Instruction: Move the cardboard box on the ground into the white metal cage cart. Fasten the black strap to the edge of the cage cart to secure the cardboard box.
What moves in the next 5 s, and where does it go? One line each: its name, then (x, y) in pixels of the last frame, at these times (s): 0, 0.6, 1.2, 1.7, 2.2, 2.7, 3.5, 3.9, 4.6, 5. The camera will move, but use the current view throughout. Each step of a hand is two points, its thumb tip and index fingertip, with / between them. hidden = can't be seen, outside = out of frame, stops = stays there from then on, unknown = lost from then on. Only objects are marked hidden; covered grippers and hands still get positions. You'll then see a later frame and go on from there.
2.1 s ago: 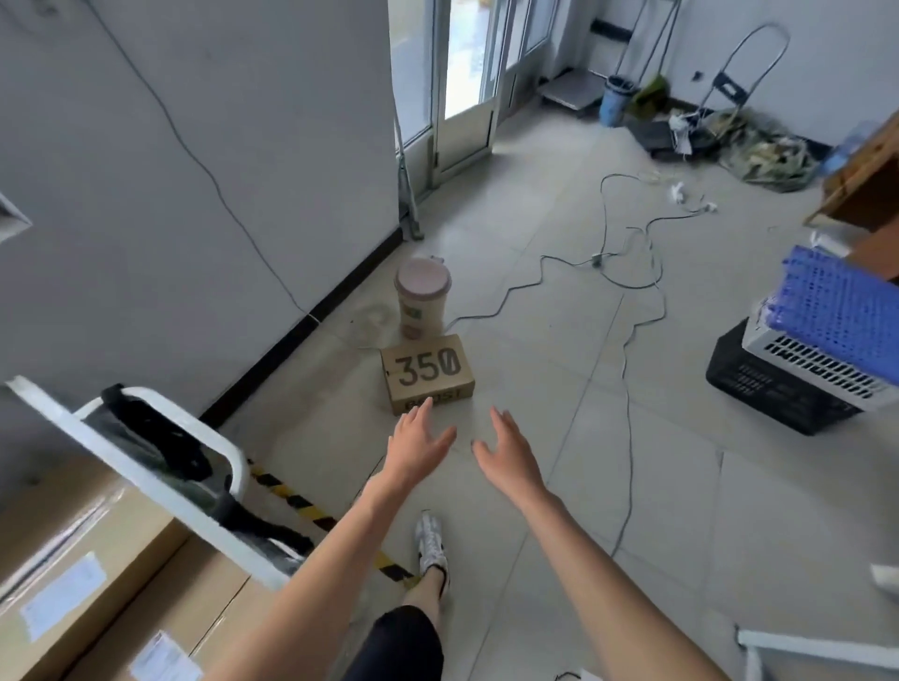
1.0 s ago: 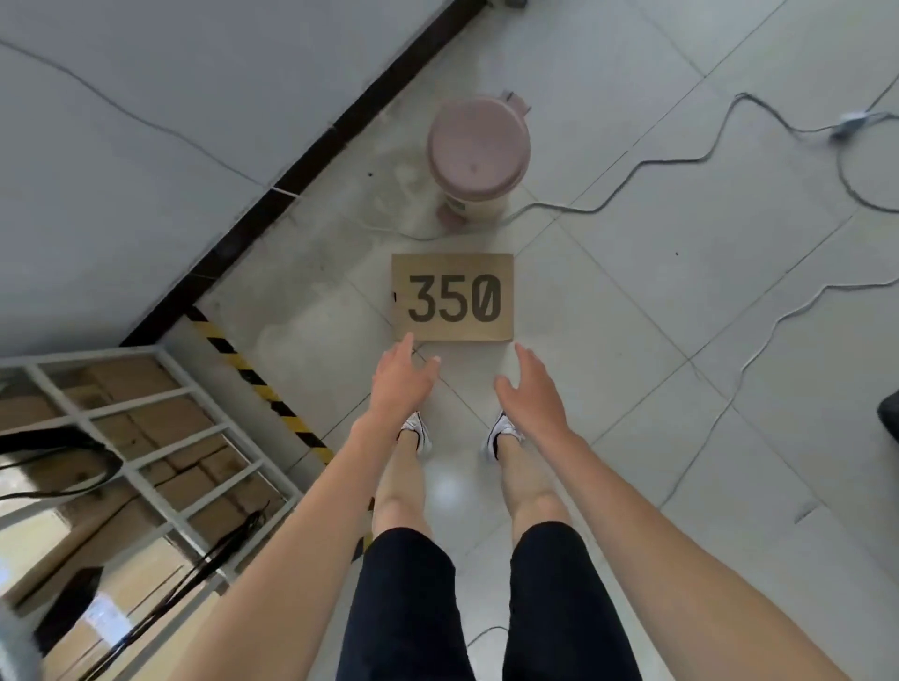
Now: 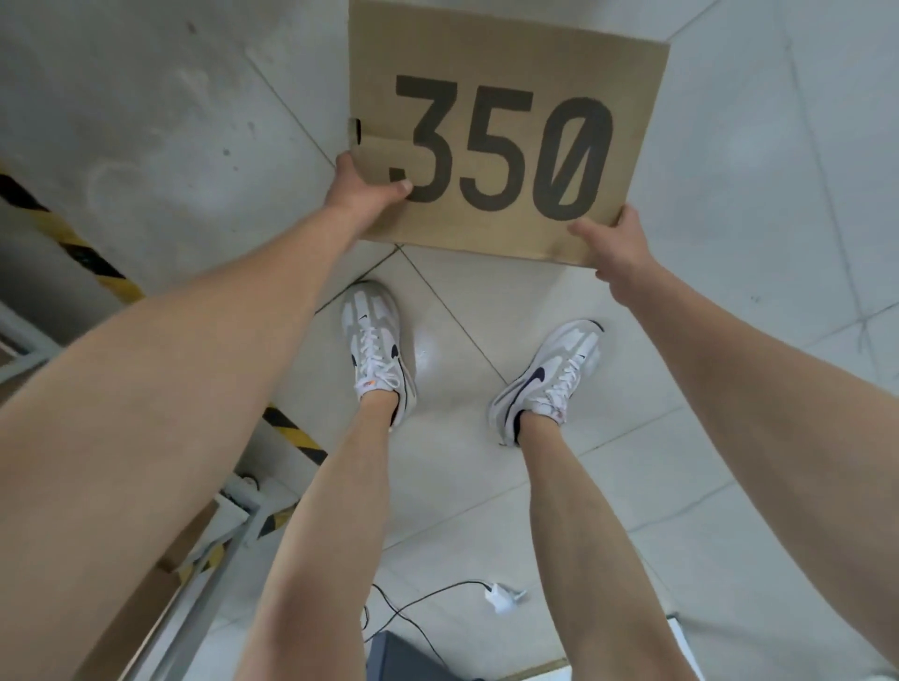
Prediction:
brown cardboard shoe box marked 350: (499, 138) hidden hidden hidden outside outside outside outside stops
left hand: (411, 185)/(361, 162) outside unknown

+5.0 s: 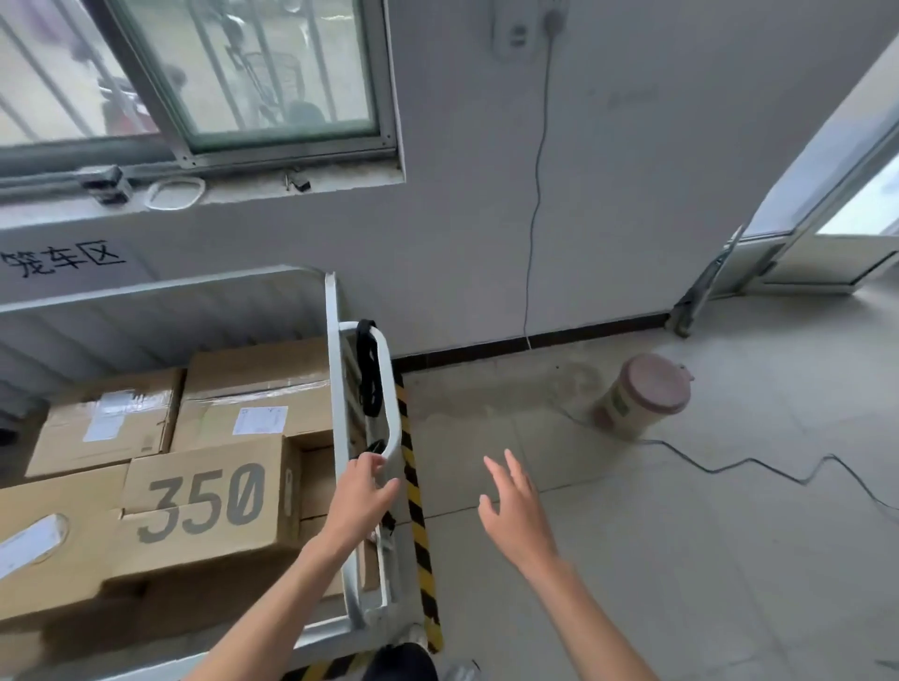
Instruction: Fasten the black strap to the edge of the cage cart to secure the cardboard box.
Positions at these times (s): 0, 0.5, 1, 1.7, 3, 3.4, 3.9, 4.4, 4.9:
black strap with metal hooks: (368, 368) (367, 357) (364, 357) (368, 359) (426, 375) (490, 379) (465, 328) (450, 326) (446, 396)
left hand: (397, 479)/(384, 460) (381, 344)/(359, 337) (375, 326)/(364, 330) (375, 308)/(372, 313) (489, 299)/(467, 302) (581, 360)/(576, 366) (476, 240)/(478, 248) (438, 264)/(452, 269) (385, 379)/(380, 392)
right hand: (485, 494)/(487, 454) (469, 377)/(460, 351) (449, 305)/(438, 291) (417, 290)/(395, 288) (443, 294)/(424, 277) (475, 252)/(461, 258) (513, 262)/(498, 286) (443, 258)/(449, 267) (424, 326)/(416, 324)

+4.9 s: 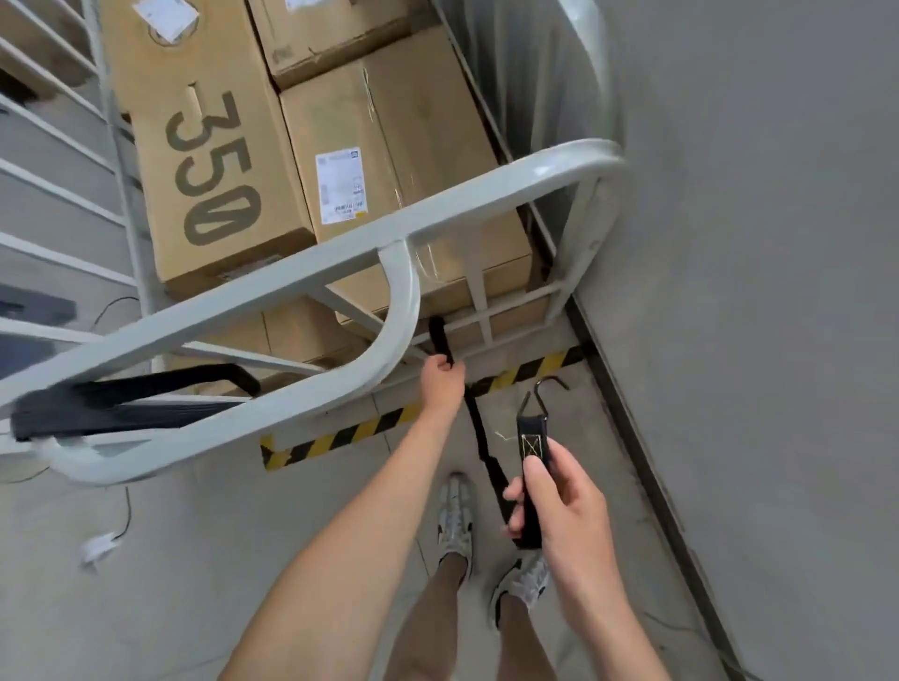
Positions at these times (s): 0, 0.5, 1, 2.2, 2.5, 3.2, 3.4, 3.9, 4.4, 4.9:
black strap with metal hooks: (492, 470) (509, 389) (553, 478) hidden hidden hidden hidden outside (189, 49) outside
left hand: (461, 364)/(447, 358) (456, 326)/(455, 333) (519, 403)/(544, 418) unknown
right hand: (527, 458)/(510, 443) (522, 394)/(512, 375) (549, 439)/(529, 404) unknown

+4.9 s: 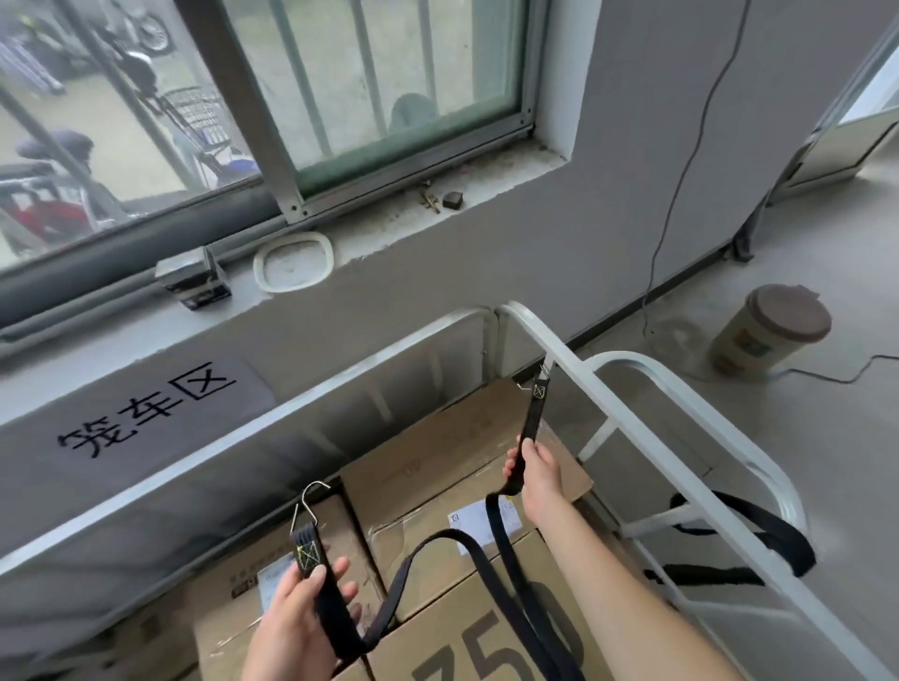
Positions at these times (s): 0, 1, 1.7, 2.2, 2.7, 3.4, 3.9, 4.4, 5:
black strap with metal hooks: (485, 576) outside outside outside outside outside outside outside outside
right hand: (525, 446)/(516, 449) outside outside outside outside outside outside outside outside

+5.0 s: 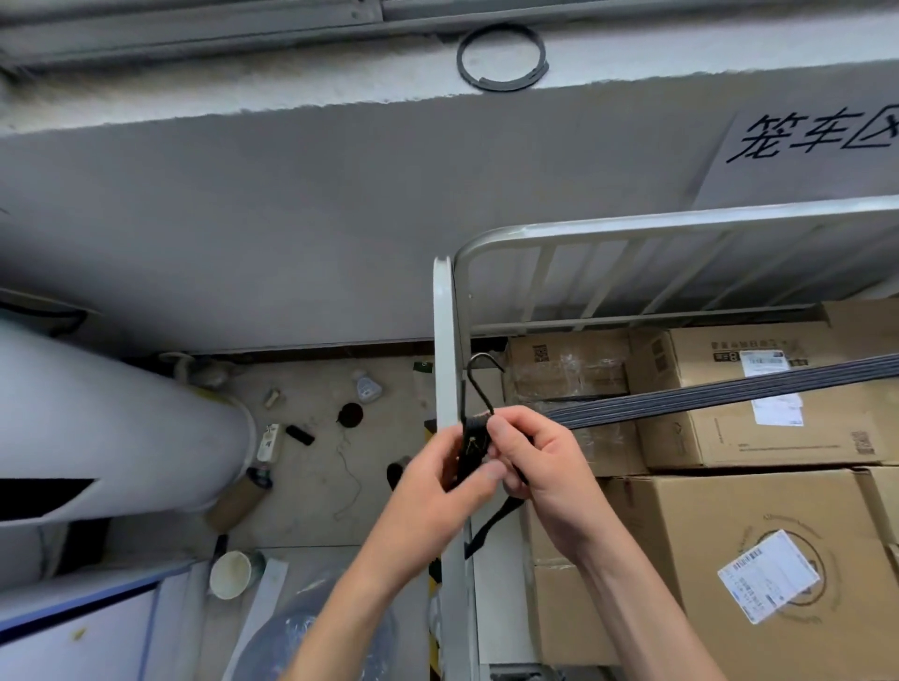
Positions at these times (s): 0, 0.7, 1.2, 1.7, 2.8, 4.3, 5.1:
black strap with metal hooks: (632, 407) (619, 422) (617, 437) (615, 435) (600, 414) (749, 410) (821, 383)
left hand: (503, 466)/(496, 427) (346, 435)/(362, 417) (377, 422)/(402, 412) (377, 420)/(412, 414) (384, 407)/(414, 408) (800, 284)/(808, 306) outside
right hand: (491, 423)/(477, 432) (508, 414)/(499, 395) (513, 422)/(507, 405) (505, 422)/(499, 404) (457, 410)/(453, 407) (657, 417)/(630, 422) (814, 408)/(821, 388)

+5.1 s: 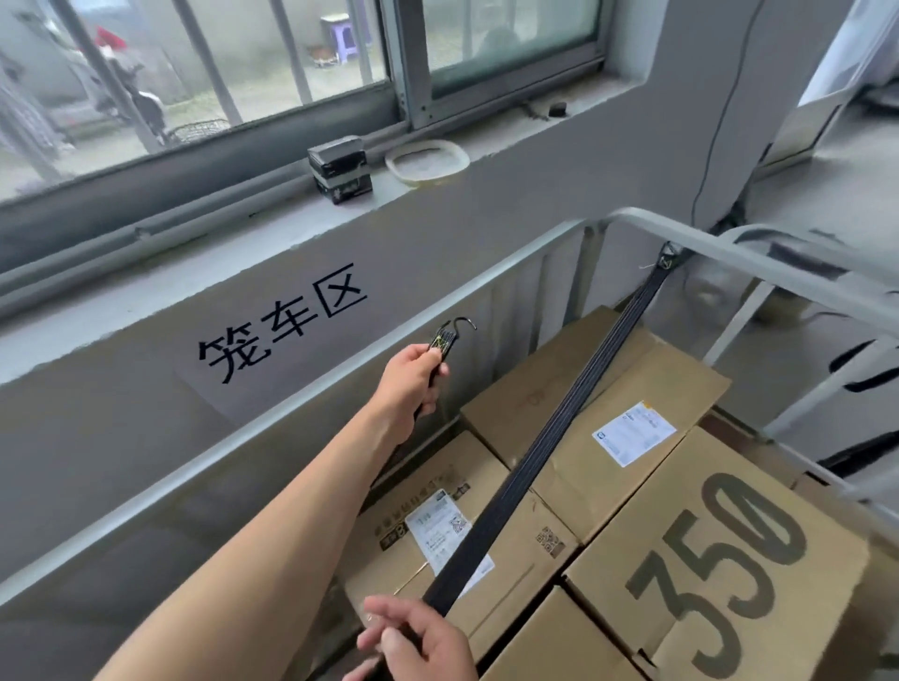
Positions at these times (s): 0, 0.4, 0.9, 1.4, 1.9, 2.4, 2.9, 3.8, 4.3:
black strap with metal hooks: (541, 452) (531, 441) (523, 431) (512, 477) (418, 472) stops
left hand: (436, 354)/(441, 360) (405, 389)/(416, 394) (416, 365)/(423, 372) (414, 401)/(406, 399) (340, 591)/(345, 558) unknown
right hand: (372, 654)/(335, 650) (426, 557)/(402, 533) (421, 539)/(397, 513) (435, 569)/(414, 545) (408, 661)/(386, 622) unknown

